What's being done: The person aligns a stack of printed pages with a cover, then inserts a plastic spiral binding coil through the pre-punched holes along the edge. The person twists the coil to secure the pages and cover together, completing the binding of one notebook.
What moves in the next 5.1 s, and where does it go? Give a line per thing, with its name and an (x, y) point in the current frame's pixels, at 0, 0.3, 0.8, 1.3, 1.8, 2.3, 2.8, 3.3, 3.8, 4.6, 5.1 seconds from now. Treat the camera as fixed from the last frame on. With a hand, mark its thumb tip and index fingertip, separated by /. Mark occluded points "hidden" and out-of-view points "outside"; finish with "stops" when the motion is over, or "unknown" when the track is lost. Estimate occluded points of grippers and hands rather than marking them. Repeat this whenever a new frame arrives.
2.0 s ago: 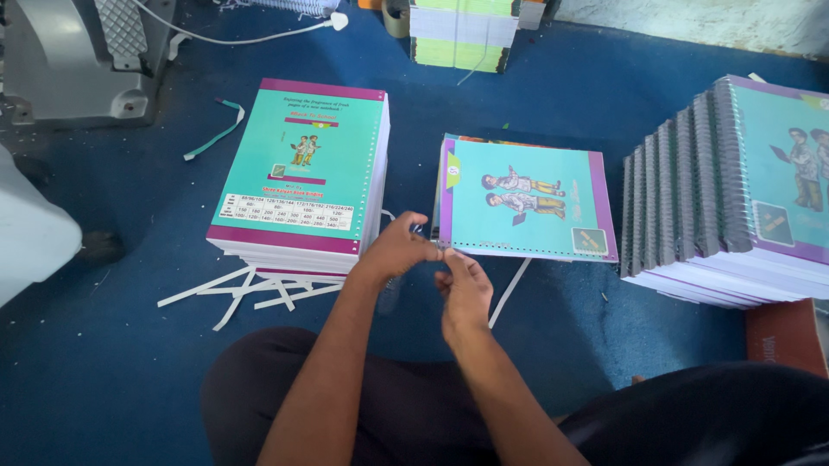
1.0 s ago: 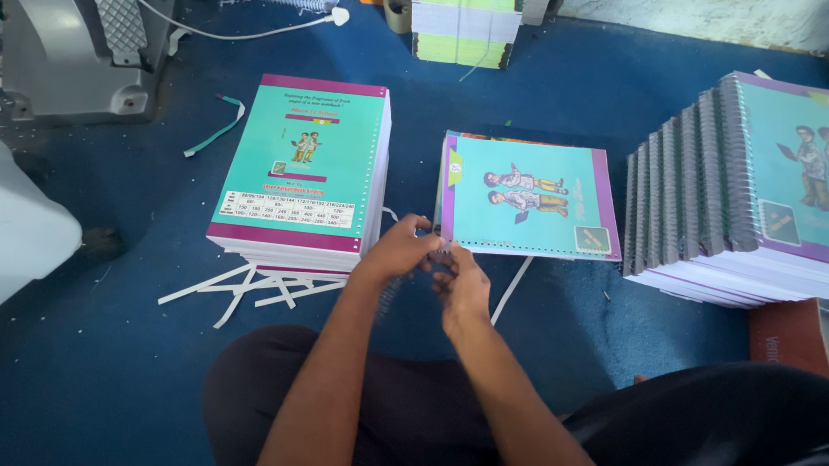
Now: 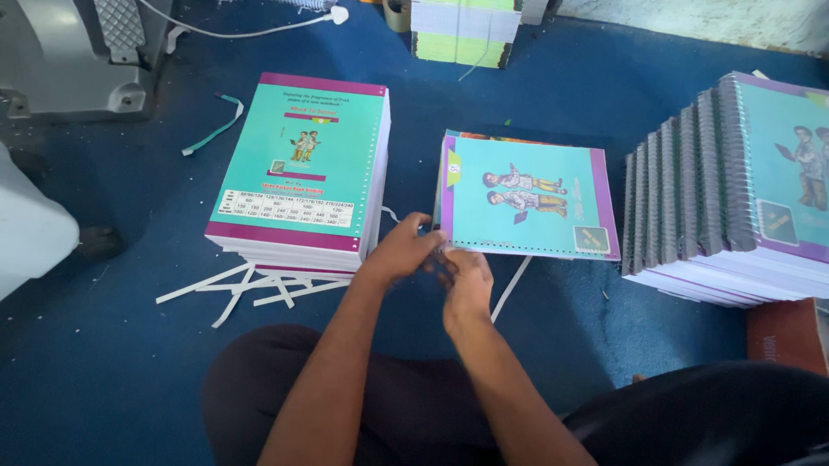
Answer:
clear plastic spiral coil: (427, 258) (422, 257) (431, 257) (425, 258) (408, 264) (416, 259) (412, 264) (411, 268) (411, 267) (415, 263) (422, 264)
left hand: (442, 236)/(432, 224) (443, 242)/(433, 220) (436, 241)/(426, 225) (432, 242)/(423, 221) (441, 251)/(428, 213) (436, 241)/(433, 228) (443, 254)/(429, 218) (442, 265)/(432, 217) (446, 257)/(428, 215) (447, 259)/(427, 216) (439, 245)/(422, 222)

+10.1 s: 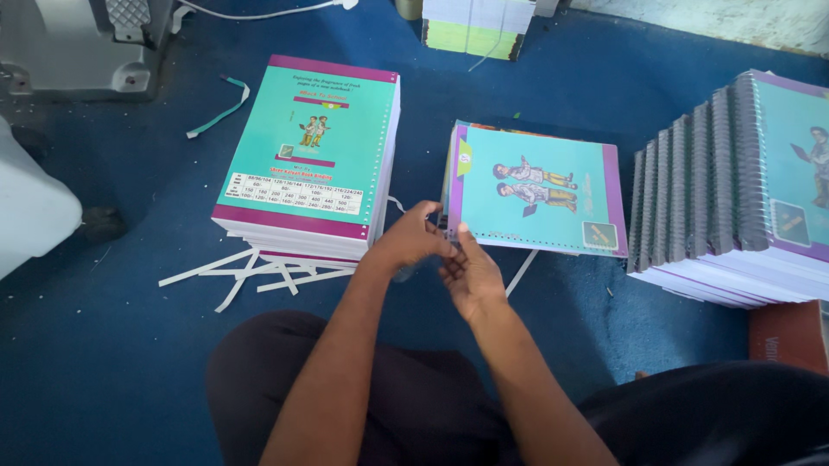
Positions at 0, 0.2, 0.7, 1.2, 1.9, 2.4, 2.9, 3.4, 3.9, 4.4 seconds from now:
left hand: (451, 251)/(442, 209) (453, 241)/(441, 213) (453, 237)/(431, 209) (454, 247)/(437, 201) (452, 249)/(440, 208) (451, 246)/(436, 204) (452, 252)/(437, 203) (456, 225)/(437, 212) (452, 230)/(443, 218) (453, 250)/(436, 207)
right hand: (465, 226)/(453, 237) (476, 230)/(456, 234) (472, 232)/(457, 233) (470, 228)/(458, 235) (472, 241)/(469, 244) (479, 242)/(475, 242) (485, 231)/(465, 245) (471, 235)/(464, 234) stops

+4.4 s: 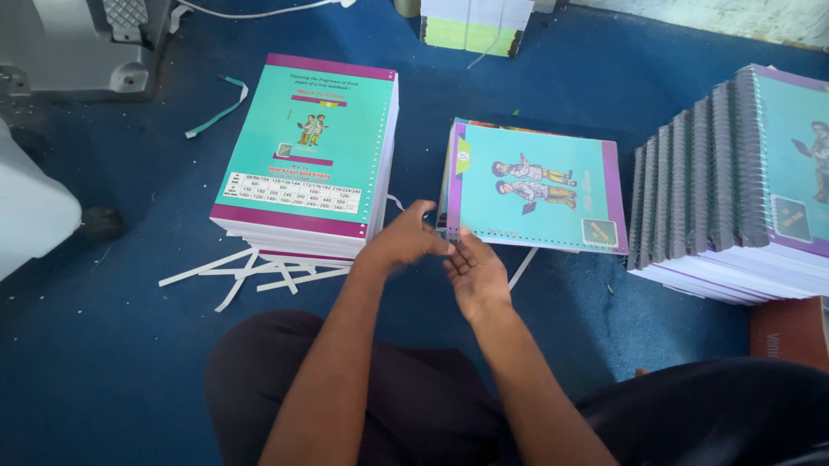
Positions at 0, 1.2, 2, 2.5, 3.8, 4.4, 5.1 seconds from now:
right hand: (465, 231)/(462, 233) (469, 224)/(455, 238) (467, 232)/(457, 243) (475, 249)/(478, 247) (486, 235)/(469, 238) (491, 225)/(463, 245) (474, 224)/(464, 234)

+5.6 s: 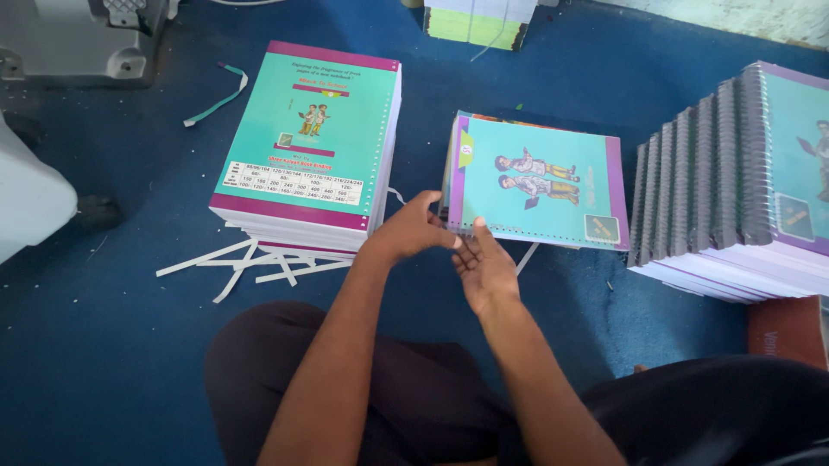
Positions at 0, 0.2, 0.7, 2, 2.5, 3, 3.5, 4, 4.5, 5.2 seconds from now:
left hand: (456, 240)/(440, 194) (454, 239)/(437, 192) (454, 240)/(438, 189) (447, 243)/(440, 189) (456, 222)/(436, 196) (452, 218)/(436, 198) (448, 214)/(431, 190) (480, 244)/(481, 249) (469, 219)/(471, 225) (476, 217)/(466, 228)
right hand: (480, 221)/(467, 229) (489, 216)/(468, 227) (494, 219)/(471, 229) (474, 223)/(470, 225) (470, 226)/(463, 226) (480, 231)/(472, 235) (490, 242)/(490, 241) (503, 231)/(495, 234) (501, 230)/(491, 233) (499, 227)/(486, 230)

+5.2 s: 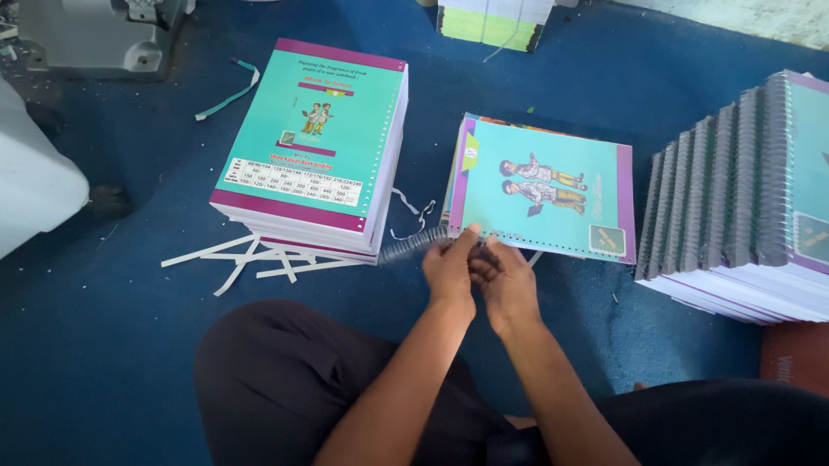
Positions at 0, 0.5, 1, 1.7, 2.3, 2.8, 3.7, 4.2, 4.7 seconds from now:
left hand: (472, 228)/(462, 238) (472, 232)/(471, 238) (462, 241)/(466, 244) (442, 245)/(461, 240) (468, 230)/(458, 234) (460, 230)/(466, 233) (454, 231)/(460, 235) (460, 221)/(442, 229) (472, 232)/(470, 239)

